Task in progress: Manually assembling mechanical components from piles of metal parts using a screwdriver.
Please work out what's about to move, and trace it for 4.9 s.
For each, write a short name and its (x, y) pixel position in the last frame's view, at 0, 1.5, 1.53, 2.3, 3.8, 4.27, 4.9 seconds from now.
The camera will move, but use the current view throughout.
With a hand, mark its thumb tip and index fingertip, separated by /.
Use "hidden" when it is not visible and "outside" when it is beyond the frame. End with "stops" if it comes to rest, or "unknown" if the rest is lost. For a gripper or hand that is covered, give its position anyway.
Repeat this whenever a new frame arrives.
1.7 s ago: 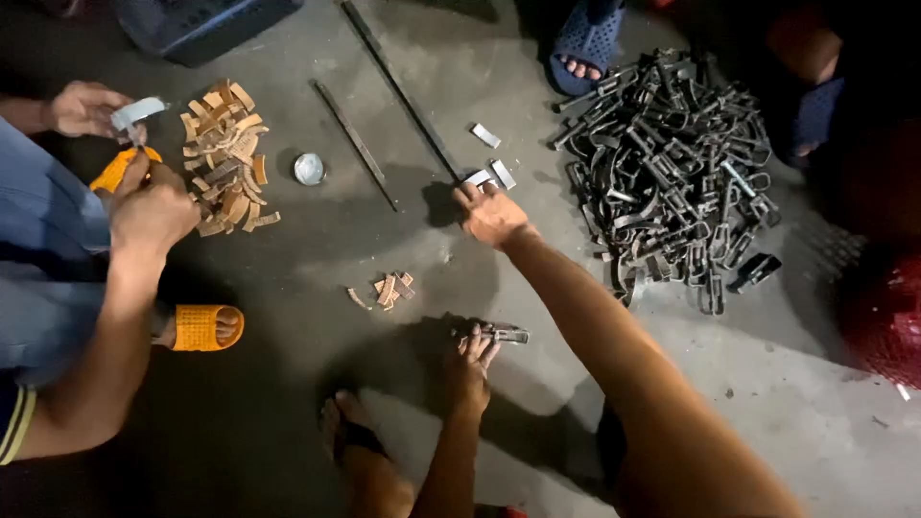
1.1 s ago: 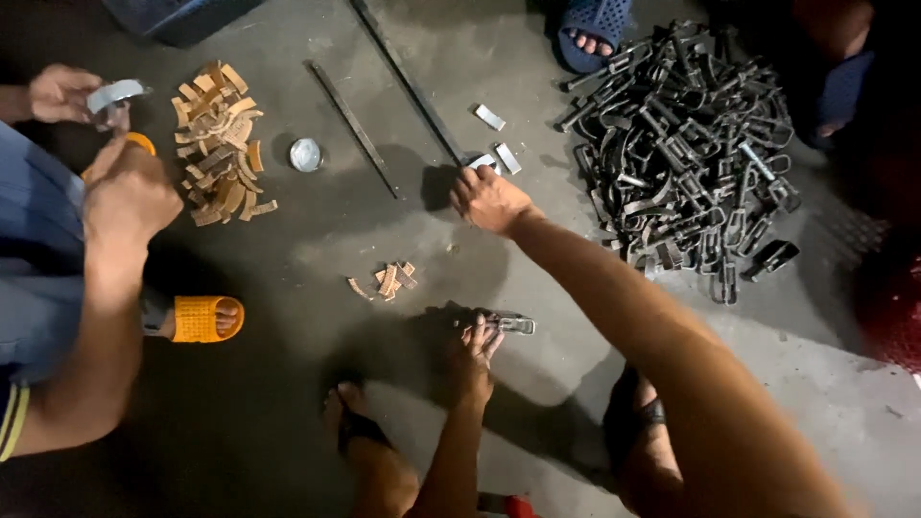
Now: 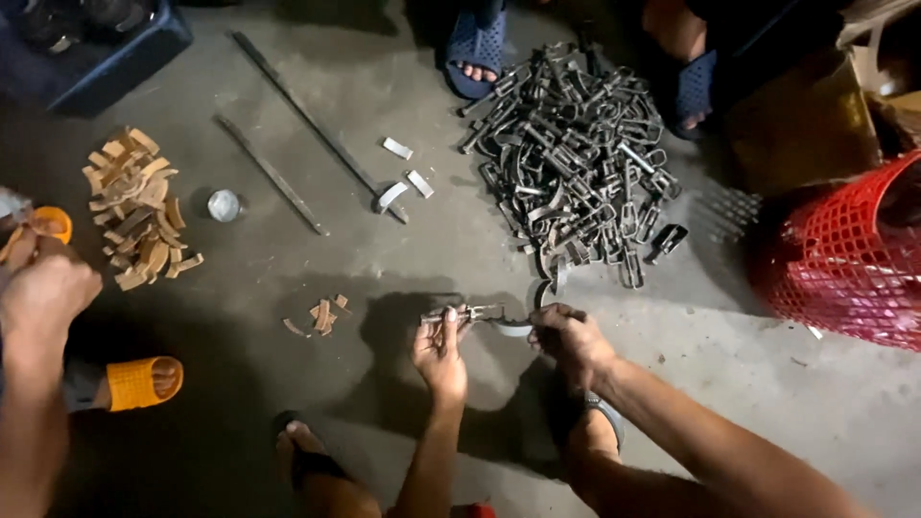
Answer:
long curved glue-coated pad: (512, 329) (566, 345) (567, 345) (595, 346) (475, 312) (452, 310) (447, 316)
left hand: (451, 315)/(447, 311) (525, 265)/(499, 238) (529, 257)/(509, 229) (553, 244)/(573, 210) (414, 323)/(409, 310) (413, 320)/(401, 310) (410, 322)/(407, 317)
right hand: (537, 316)/(537, 318) (575, 363)/(575, 350) (576, 363)/(577, 350) (615, 366)/(609, 350) (496, 324)/(495, 311) (471, 319)/(473, 310) (471, 322)/(468, 311)

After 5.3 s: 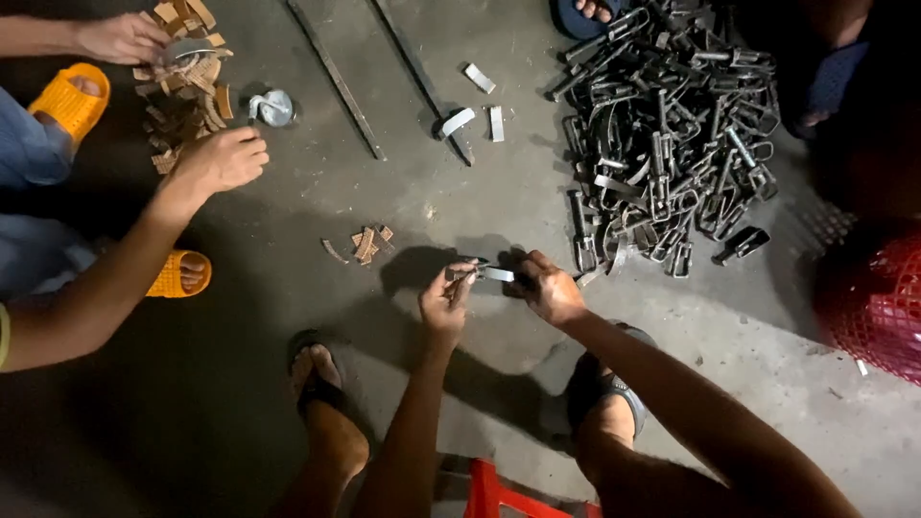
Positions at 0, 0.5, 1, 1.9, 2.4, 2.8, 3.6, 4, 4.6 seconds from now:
metal screw clamp: (472, 268) (478, 266) (485, 264) (482, 258) (496, 259) (489, 262) stops
short glue-coated pad: (497, 124) (497, 124) (497, 124) (502, 119) (531, 281) (506, 271) (512, 263) hidden hidden
left hand: (469, 278)/(469, 269) (477, 277)/(480, 273) (483, 281)/(486, 276) (485, 276)/(489, 272) (479, 269)/(481, 260) (479, 274)/(480, 266) stops
right hand: (516, 287)/(519, 276) (517, 285)/(517, 267) (537, 241)/(563, 231) (501, 151)/(517, 131) (533, 280)/(531, 284) (513, 277)/(513, 288) (520, 260)/(535, 277) (521, 278)/(525, 266) (517, 281)/(516, 271)

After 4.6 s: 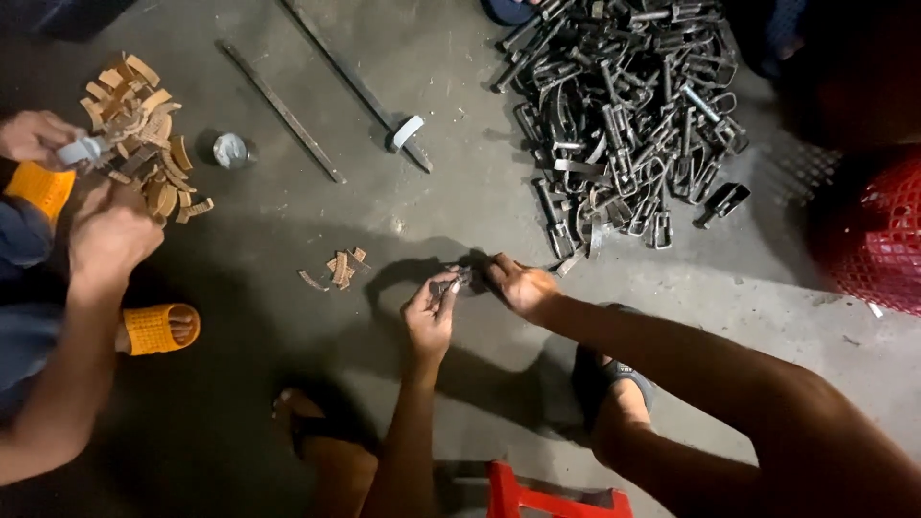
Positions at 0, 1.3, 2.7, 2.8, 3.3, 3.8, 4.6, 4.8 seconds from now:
left hand: (453, 287)/(456, 280) (449, 265)/(453, 259) (467, 268)/(451, 260) (470, 271)/(451, 259) (470, 271)/(453, 262) (462, 273)/(458, 266) (456, 274)/(459, 257) (460, 269)/(460, 254)
right hand: (496, 282)/(495, 272) (498, 273)/(485, 255) (492, 273)/(495, 265) (495, 278)/(495, 267) (496, 279)/(496, 267) (524, 268)/(528, 257) (601, 255)/(610, 249) (594, 253)/(601, 249)

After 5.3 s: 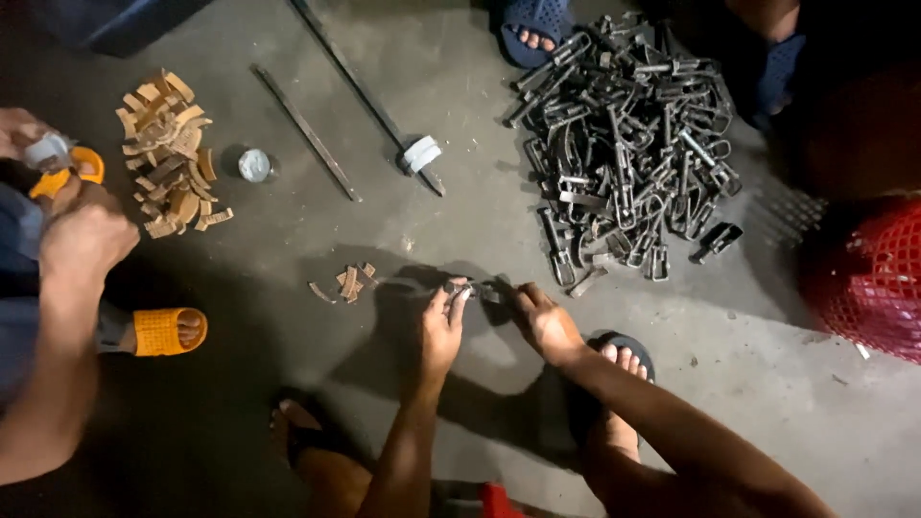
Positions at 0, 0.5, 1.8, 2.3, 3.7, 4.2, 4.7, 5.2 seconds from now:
metal screw clamp: (472, 288) (474, 287) (471, 287) (477, 291) (477, 449) (476, 481) (484, 467) (476, 473)
long curved glue-coated pad: hidden hidden hidden hidden (479, 430) (481, 442) (484, 452) (482, 456)
left hand: (465, 292)/(468, 280) (462, 292)/(464, 281) (467, 293)/(466, 273) (490, 299)/(440, 251) (465, 468)/(474, 407) (469, 511)/(481, 455) (468, 498)/(485, 442) (462, 499)/(477, 448)
right hand: (513, 312)/(510, 295) (508, 306)/(506, 293) (486, 305)/(487, 288) (470, 294)/(475, 286) (499, 479)/(503, 457) (496, 500)/(490, 476) (501, 478)/(493, 466) (498, 478)/(486, 464)

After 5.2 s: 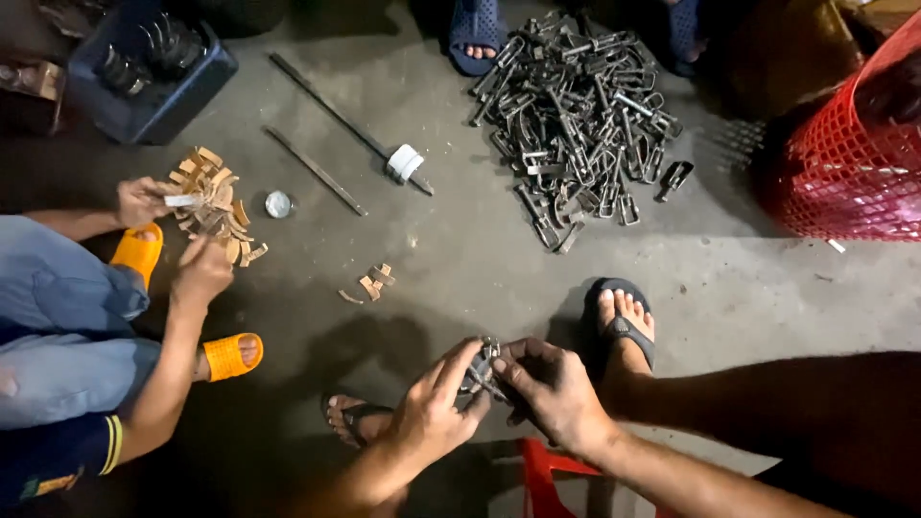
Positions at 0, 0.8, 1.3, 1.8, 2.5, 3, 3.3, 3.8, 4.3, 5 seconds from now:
metal screw clamp: (484, 368) (459, 355) (458, 347) (456, 357) (455, 367) (459, 365) (459, 365) (453, 353) stops
long curved glue-coated pad: (485, 354) (456, 340) (453, 336) (448, 344) stops
left hand: (478, 392)/(475, 340) (448, 365)/(447, 317) (448, 362)/(437, 315) (443, 377)/(433, 327) (442, 385)/(432, 333) (446, 383)/(437, 327) stops
right hand: (502, 368)/(493, 366) (507, 400)/(497, 379) (507, 371)/(507, 384) (499, 386)/(523, 378) (500, 406)/(502, 390) (504, 384)/(501, 410) (505, 378)/(507, 406) (506, 387)/(500, 374) (503, 380)/(506, 387) (502, 378)/(505, 406)

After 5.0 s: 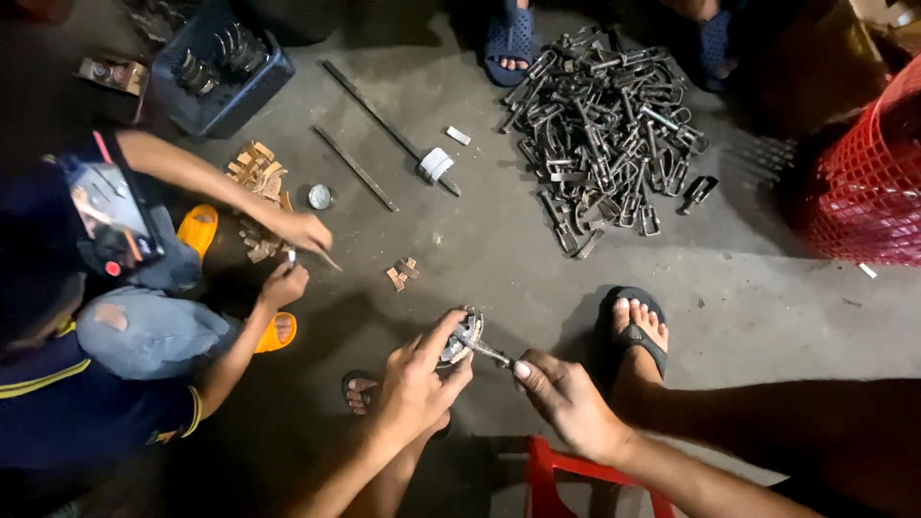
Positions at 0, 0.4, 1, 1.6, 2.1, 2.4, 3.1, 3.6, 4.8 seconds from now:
metal screw clamp: (476, 345) (475, 347) (478, 355) (488, 357) (501, 359) stops
long curved glue-coated pad: (473, 332) (475, 334) (479, 340) (487, 351) (497, 363) (495, 360) (495, 362) stops
left hand: (465, 364)/(461, 312) (466, 366)/(461, 315) (458, 372)/(464, 319) (467, 384)/(482, 327) (488, 385)/(503, 330) (475, 386)/(469, 346) (476, 378)/(474, 360) (478, 380)/(484, 365) (478, 388)/(486, 340)
right hand: (521, 369)/(522, 396) (516, 374)/(517, 387) (515, 375)/(529, 408) (502, 389)/(496, 359) (516, 366)/(510, 347) (522, 355)/(516, 348) (521, 358)/(511, 346) (518, 358)/(508, 352) (515, 358)/(510, 357)

